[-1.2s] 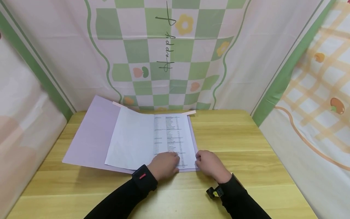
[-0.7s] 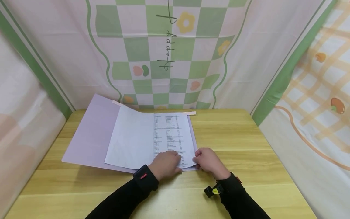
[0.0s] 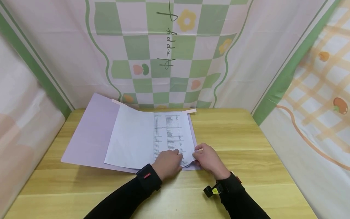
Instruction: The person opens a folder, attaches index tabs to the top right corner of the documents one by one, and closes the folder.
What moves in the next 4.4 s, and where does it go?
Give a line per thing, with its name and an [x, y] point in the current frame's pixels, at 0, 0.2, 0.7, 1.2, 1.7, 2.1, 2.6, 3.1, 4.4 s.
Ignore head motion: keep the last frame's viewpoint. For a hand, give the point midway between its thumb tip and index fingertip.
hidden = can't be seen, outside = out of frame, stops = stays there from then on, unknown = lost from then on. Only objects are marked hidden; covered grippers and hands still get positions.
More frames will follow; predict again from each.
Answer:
printed white sheet: [173, 138] [174, 138] [173, 137] [173, 137] [170, 135] [159, 132] [147, 129] [152, 131] [133, 136]
left hand: [186, 165] [185, 163] [186, 159] [187, 159] [175, 162] [163, 166] [152, 167] [151, 162] [164, 157]
right hand: [200, 153] [200, 151] [199, 155] [195, 156] stops

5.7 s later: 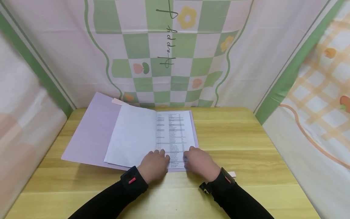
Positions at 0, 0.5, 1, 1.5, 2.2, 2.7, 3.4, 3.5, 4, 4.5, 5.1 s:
pink index tab pad: [232, 175] [232, 175] [232, 175] [232, 175] [232, 175] [232, 175] [232, 175] [232, 175] [232, 175] [232, 175] [223, 173]
left hand: [172, 166] [172, 164] [166, 165] [165, 168] [166, 166] [166, 166] stops
right hand: [192, 162] [183, 158] [160, 144] [162, 133] [161, 120] [161, 117] [162, 117] [164, 117] [176, 127] [198, 143] [227, 175]

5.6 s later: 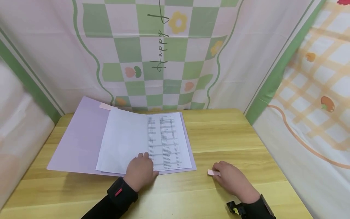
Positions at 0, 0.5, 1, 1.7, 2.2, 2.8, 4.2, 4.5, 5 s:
pink index tab pad: [214, 173] [200, 165] [186, 164] [178, 166] [179, 165] [180, 167] [178, 164] [181, 167] [193, 170]
single pink index tab: hidden hidden hidden hidden hidden hidden [182, 163] [184, 163] [193, 164]
left hand: [158, 173] [176, 168] [192, 163] [187, 163] [187, 164] [187, 166] [180, 160] [183, 161] [192, 170]
right hand: [219, 177] [204, 169] [192, 166] [188, 168] [190, 168] [191, 168] [194, 167] [196, 167] [204, 167]

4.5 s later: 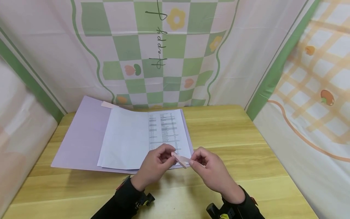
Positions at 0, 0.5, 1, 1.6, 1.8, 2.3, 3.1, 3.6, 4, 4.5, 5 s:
pink index tab pad: [179, 161] [191, 164] [204, 166] [209, 170] stops
single pink index tab: [184, 159] [192, 160] [200, 158] [202, 156] [202, 156] [201, 156] [199, 137] [190, 126] [182, 114] [177, 107] [175, 107]
left hand: [183, 156] [192, 166] [206, 168] [211, 169] [210, 172] [209, 177] [196, 136] [192, 127] [184, 117] [180, 109] [177, 109]
right hand: [196, 162] [204, 162] [212, 161] [214, 160] [214, 159] [213, 158] [210, 141] [199, 128] [191, 115] [186, 108] [184, 107]

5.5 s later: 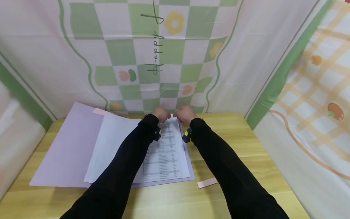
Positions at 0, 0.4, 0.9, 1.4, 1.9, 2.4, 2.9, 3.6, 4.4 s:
single pink index tab: [172, 116] [174, 116] [174, 117] [174, 117] [175, 118] [177, 115] [178, 116] [175, 117] [180, 115]
right hand: [182, 116] [184, 117] [185, 118] [184, 118] [185, 119] [185, 120] [184, 115] [185, 118] [192, 117]

